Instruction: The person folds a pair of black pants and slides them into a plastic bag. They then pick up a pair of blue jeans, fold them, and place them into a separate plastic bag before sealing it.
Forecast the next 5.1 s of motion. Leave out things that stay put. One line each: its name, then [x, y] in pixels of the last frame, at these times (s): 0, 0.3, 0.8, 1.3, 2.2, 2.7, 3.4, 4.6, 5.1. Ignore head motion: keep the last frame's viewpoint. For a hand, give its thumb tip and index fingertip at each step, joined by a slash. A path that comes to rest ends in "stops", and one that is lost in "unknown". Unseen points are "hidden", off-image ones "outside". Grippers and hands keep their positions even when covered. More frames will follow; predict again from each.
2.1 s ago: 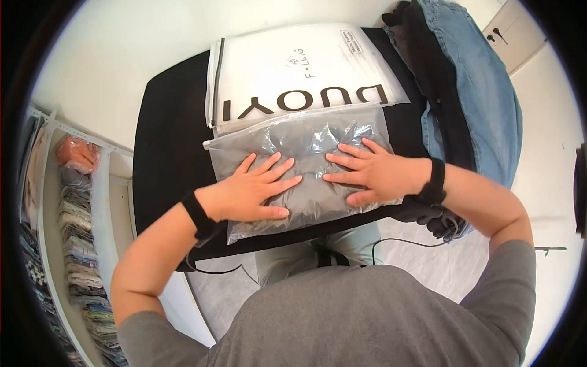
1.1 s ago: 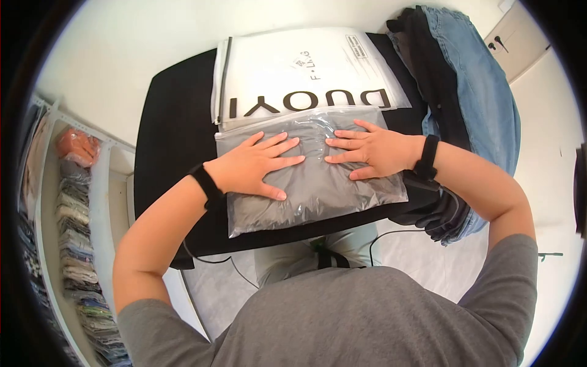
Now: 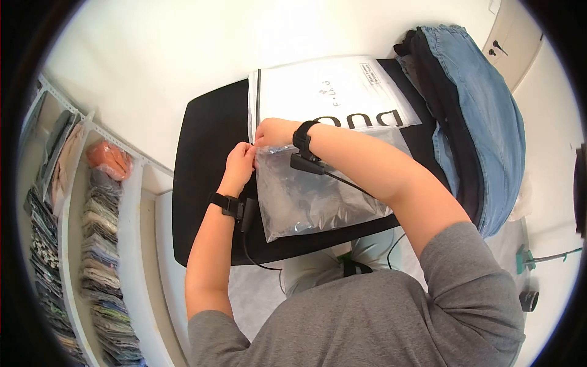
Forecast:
clear zip bag with folded black pants: [326, 186] [328, 188] [330, 183] [336, 180] [344, 176] [357, 195] [332, 157] [310, 184] [202, 125]
left hand: [254, 147]/[257, 153] [259, 144]/[260, 148] [251, 144]/[253, 148] [253, 145]/[255, 149] [281, 230]/[288, 195] [259, 211]/[257, 188] [269, 203]/[263, 189] [246, 218]/[249, 204] [193, 150]/[198, 147]
right hand: [256, 145]/[260, 145] [264, 142]/[267, 141] [298, 135]/[301, 135] [387, 122]/[390, 127] [417, 202]/[406, 174] [423, 198]/[423, 171] [397, 171]/[397, 157] [393, 172]/[379, 154] [343, 143]/[332, 131]

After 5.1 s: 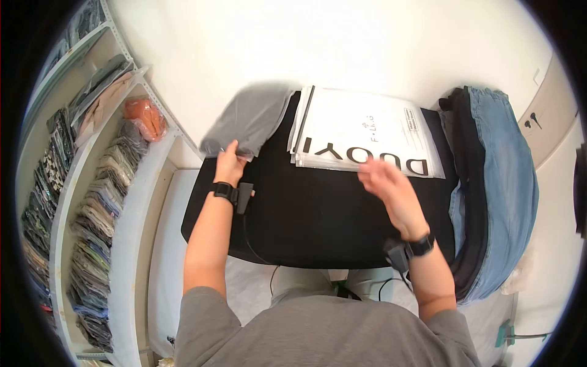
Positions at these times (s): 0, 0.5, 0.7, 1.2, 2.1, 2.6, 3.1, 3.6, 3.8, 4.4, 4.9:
blue jeans with elastic waist: [507, 183] [507, 183] [507, 183] [507, 183] [530, 218] [494, 222] [469, 217] [471, 217] [486, 222] [487, 351] outside
left hand: [235, 139]/[239, 138] [254, 155]/[246, 137] [243, 132]/[255, 144] [272, 164]/[270, 179] [273, 165]/[272, 177] [360, 198]/[359, 201] [417, 239]/[416, 233] [421, 229]/[418, 213] [440, 222]/[424, 199] [474, 333]/[473, 324] [469, 349]/[472, 344]
right hand: [374, 175]/[367, 163] [431, 221]/[426, 214] [427, 223]/[424, 217] [490, 169]/[482, 166] [568, 262]/[567, 245] [490, 278]/[479, 279] [467, 129]/[472, 124] [491, 125]/[493, 118] [538, 150]/[539, 145] unknown

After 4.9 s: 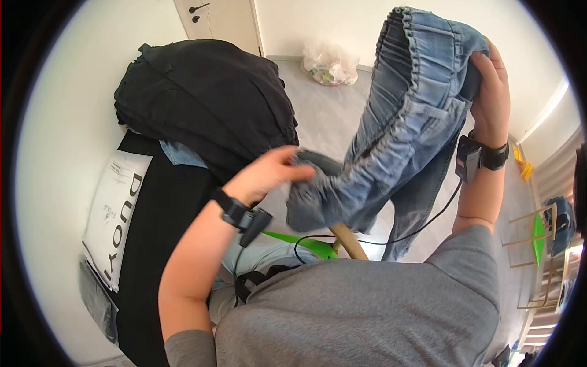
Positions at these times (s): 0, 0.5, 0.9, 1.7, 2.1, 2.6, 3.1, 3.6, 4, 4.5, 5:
blue jeans with elastic waist: [399, 147] [323, 145] [314, 154] [315, 148] [313, 156] [309, 153] [297, 175] [272, 158] [306, 127] [296, 151] [302, 165]
left hand: [312, 173]/[316, 163] [227, 81]/[234, 79] [230, 111]/[229, 89] [210, 124]/[206, 107] [212, 137]/[194, 120] [202, 136]/[198, 118] [240, 118]/[248, 97] [203, 94]/[207, 81] [231, 78]/[221, 83] [290, 95]/[281, 89] [294, 109]/[287, 97]
right hand: [472, 50]/[462, 33] [438, 100]/[424, 76] [421, 98]/[406, 87] [411, 97]/[406, 87] [410, 100]/[413, 92] [434, 104]/[436, 97] [270, 77]/[255, 62] [336, 61]/[325, 56] [392, 72]/[389, 68] [303, 95]/[305, 91] [307, 128]/[299, 97]

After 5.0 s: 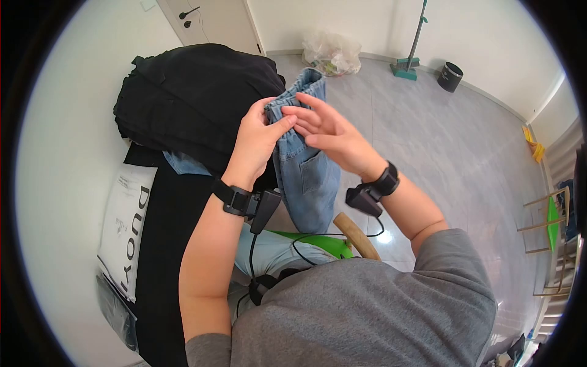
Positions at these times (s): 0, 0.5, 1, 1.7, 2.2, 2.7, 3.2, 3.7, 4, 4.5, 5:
blue jeans with elastic waist: [307, 170] [310, 155] [290, 157] [290, 182] [274, 168] [247, 164] [209, 154] [135, 213] [114, 279] [106, 320] [155, 315]
left hand: [292, 113]/[284, 100] [278, 117]/[275, 88] [227, 133]/[225, 106] [247, 147]/[254, 138] [206, 128]/[218, 112] [143, 115]/[152, 93] [56, 146]/[54, 127] unknown
right hand: [308, 134]/[296, 99] [351, 144]/[339, 104] [317, 128]/[310, 123] [331, 154]/[324, 135] [317, 221]/[313, 202] [311, 212]/[309, 199] [313, 183]/[314, 177] [305, 187]/[300, 181] [294, 158]/[282, 148] [149, 67]/[142, 59] [183, 161]/[163, 169]

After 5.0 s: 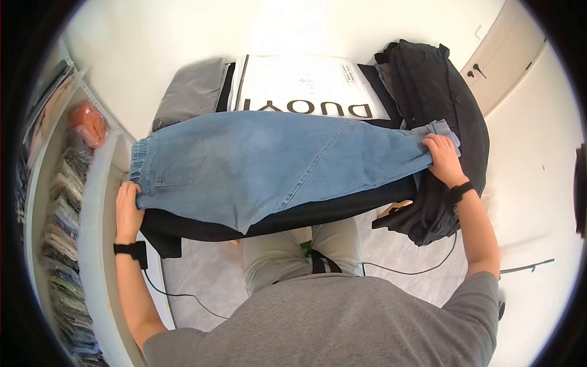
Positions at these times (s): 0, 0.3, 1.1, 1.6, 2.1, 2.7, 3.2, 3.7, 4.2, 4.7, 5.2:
blue jeans with elastic waist: [275, 165] [290, 155] [297, 155] [308, 145] [303, 152] [285, 160] [274, 163] [259, 160] [260, 157] [262, 147] [258, 148]
left hand: [138, 207]/[138, 194] [155, 213]/[162, 181] [239, 219]/[242, 193] [256, 222]/[265, 204] [251, 219]/[267, 201] [252, 227]/[258, 218] [255, 231]/[248, 203] [246, 226]/[258, 217] [214, 214]/[224, 196] [176, 181]/[174, 180] [162, 189]/[156, 192]
right hand: [432, 158]/[425, 142] [442, 148]/[434, 135] [440, 127]/[436, 113] [433, 111]/[439, 108] [432, 104]/[442, 109] [437, 111]/[446, 102] [333, 119]/[336, 117] [293, 169]/[283, 147] [290, 206]/[273, 192] [337, 167]/[333, 160] [331, 160]/[343, 163]

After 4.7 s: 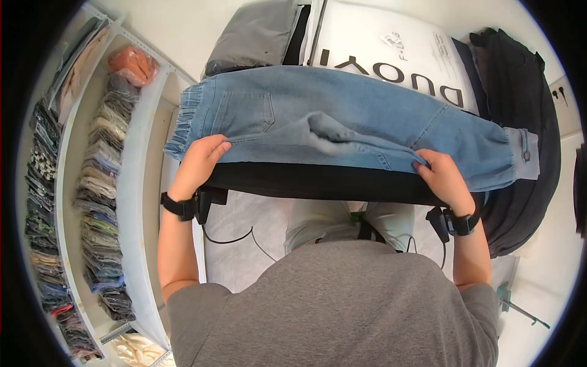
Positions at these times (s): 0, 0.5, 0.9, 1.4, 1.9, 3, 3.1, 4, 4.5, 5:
blue jeans with elastic waist: [339, 121] [332, 119] [332, 116] [351, 120] [333, 117] [329, 117] [337, 120] [391, 130] [404, 127] [369, 123]
left hand: [228, 144]/[225, 140] [211, 148]/[204, 150] [218, 136]/[216, 127] [338, 150]/[328, 117] [328, 153]/[323, 118] [178, 134]/[183, 134] [177, 132]/[179, 134] [334, 155]/[334, 126] stops
right hand: [418, 166]/[416, 154] [413, 152]/[423, 157] [413, 151]/[427, 160] [439, 159]/[449, 169] [357, 175]/[345, 146] [356, 178]/[348, 143] [356, 178]/[349, 146] [520, 184]/[530, 187] [522, 151]/[522, 147] [430, 160]/[439, 124]

